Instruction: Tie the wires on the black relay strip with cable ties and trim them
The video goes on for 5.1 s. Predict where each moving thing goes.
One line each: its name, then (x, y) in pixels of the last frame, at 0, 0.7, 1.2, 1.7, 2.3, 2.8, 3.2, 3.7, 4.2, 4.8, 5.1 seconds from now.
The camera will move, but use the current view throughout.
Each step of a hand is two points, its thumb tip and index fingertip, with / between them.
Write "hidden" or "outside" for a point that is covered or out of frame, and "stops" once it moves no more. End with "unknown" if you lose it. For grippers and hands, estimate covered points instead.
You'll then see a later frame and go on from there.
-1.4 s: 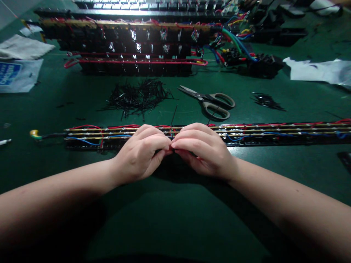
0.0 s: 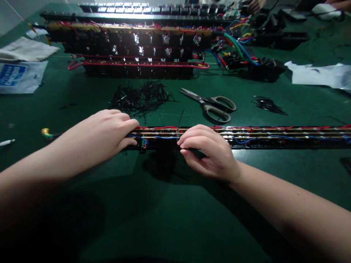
long black relay strip with wires: (217, 137) (226, 140) (227, 140) (227, 140) (222, 139) (219, 138) stops
thin black cable tie: (179, 124) (192, 125) (192, 123) (192, 123) hidden hidden hidden hidden hidden hidden hidden
left hand: (137, 140)/(137, 131) (151, 140)/(150, 131) (155, 149)/(156, 132) (156, 145)/(157, 128) (157, 146)/(159, 126) (158, 145)/(159, 127) (156, 145)/(159, 127) (156, 144)/(159, 128) (159, 145)/(159, 128) (157, 139)/(158, 124) (156, 139)/(162, 118)
right hand: (180, 151)/(181, 151) (181, 151)/(183, 151) (180, 151)/(183, 151) (181, 147)/(183, 146) (174, 128)/(173, 129) (167, 145)/(167, 146) (169, 146)/(168, 145) (168, 141)/(169, 142) (163, 141)/(165, 142) (162, 142)/(163, 142) (165, 136)/(164, 139)

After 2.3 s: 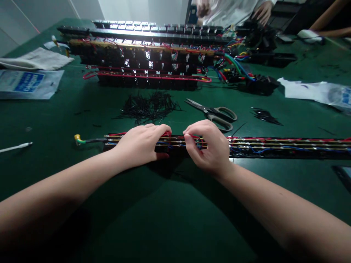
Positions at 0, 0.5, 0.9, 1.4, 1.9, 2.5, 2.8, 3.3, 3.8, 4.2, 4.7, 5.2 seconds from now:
left hand: (165, 152)/(167, 133) (166, 150)/(167, 134) (165, 150)/(167, 134) (164, 149)/(167, 134) (167, 151)/(167, 134) (166, 145)/(166, 131) (166, 145)/(171, 126) (169, 142)/(175, 132) (169, 142)/(175, 131) (169, 143)/(175, 132) (172, 146)/(179, 128) (169, 141)/(172, 134)
right hand: (185, 136)/(185, 137) (178, 151)/(180, 152) (181, 152)/(182, 151) (179, 147)/(181, 148) (173, 147)/(175, 148) (172, 148)/(173, 148) (175, 143)/(174, 145) (177, 138)/(175, 138) (177, 137)/(176, 138) (177, 137)/(176, 139) (179, 137)/(176, 139) (176, 139)/(172, 137)

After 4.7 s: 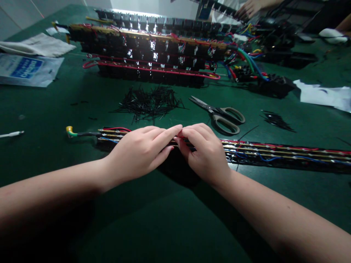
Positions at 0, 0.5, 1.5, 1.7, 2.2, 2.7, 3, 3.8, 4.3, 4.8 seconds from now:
thin black cable tie: hidden hidden hidden hidden (174, 135) (171, 134) (171, 133) (165, 129) (162, 128) (163, 124)
left hand: (171, 146)/(180, 127) (169, 141)/(173, 134) (168, 138)/(173, 139) (167, 137)/(173, 138) (167, 135)/(170, 137) (166, 135)/(168, 136) (166, 134)/(169, 135) (162, 125)/(161, 127) (159, 121)/(160, 122) (166, 130)/(164, 130)
right hand: (179, 137)/(177, 139) (176, 139)/(172, 137) (179, 139)/(173, 144) (181, 139)/(174, 144) (178, 139)/(174, 145) (180, 138)/(175, 143) (176, 139)/(174, 139) (173, 143)/(167, 137) (173, 143)/(168, 138) (173, 143)/(166, 134)

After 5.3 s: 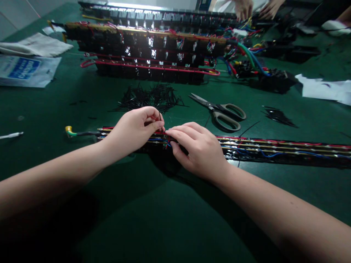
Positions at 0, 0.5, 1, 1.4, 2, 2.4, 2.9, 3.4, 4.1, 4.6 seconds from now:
left hand: (164, 123)/(162, 126) (166, 127)/(164, 124) (166, 127)/(165, 125) (164, 125)/(162, 128) (165, 126)/(167, 116) (174, 156)/(175, 152) (161, 167)/(158, 174) (168, 144)/(168, 143) (168, 139)/(169, 137) (163, 137)/(162, 138)
right hand: (172, 141)/(166, 133) (172, 142)/(166, 134) (172, 142)/(166, 135) (172, 142)/(166, 134) (172, 142)/(165, 135) (172, 145)/(166, 135) (172, 142)/(166, 135) (176, 140)/(170, 139) (175, 142)/(173, 144) (182, 127)/(183, 126)

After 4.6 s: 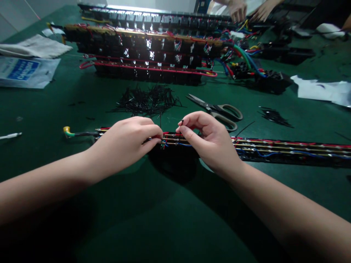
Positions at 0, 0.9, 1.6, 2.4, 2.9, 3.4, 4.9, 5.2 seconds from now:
left hand: (160, 137)/(160, 138) (161, 141)/(157, 144) (161, 141)/(156, 144) (158, 140)/(155, 147) (167, 147)/(161, 143) (161, 140)/(159, 140) (166, 142)/(163, 145) (165, 143)/(162, 145)
right hand: (179, 127)/(180, 126) (181, 126)/(186, 124) (177, 130)/(183, 123) (177, 133)/(177, 133) (176, 134)/(175, 134) (169, 139)/(166, 142) (175, 139)/(179, 144) (175, 140)/(178, 146)

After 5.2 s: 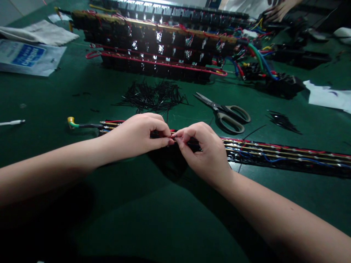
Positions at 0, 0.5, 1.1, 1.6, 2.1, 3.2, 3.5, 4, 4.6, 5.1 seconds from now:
left hand: (170, 141)/(167, 143) (168, 141)/(167, 143) (172, 140)/(167, 143) (173, 137)/(168, 140) (173, 138)/(168, 140) (173, 137)/(171, 136) (173, 137)/(172, 136) (168, 138)/(169, 139) stops
right hand: (181, 138)/(184, 145) (180, 138)/(184, 146) (180, 138)/(185, 147) (179, 137)/(186, 141) (179, 137)/(180, 132) (178, 139)/(175, 140) (179, 137)/(175, 141) (180, 137)/(178, 139) (183, 135)/(181, 138) (188, 133)/(186, 135)

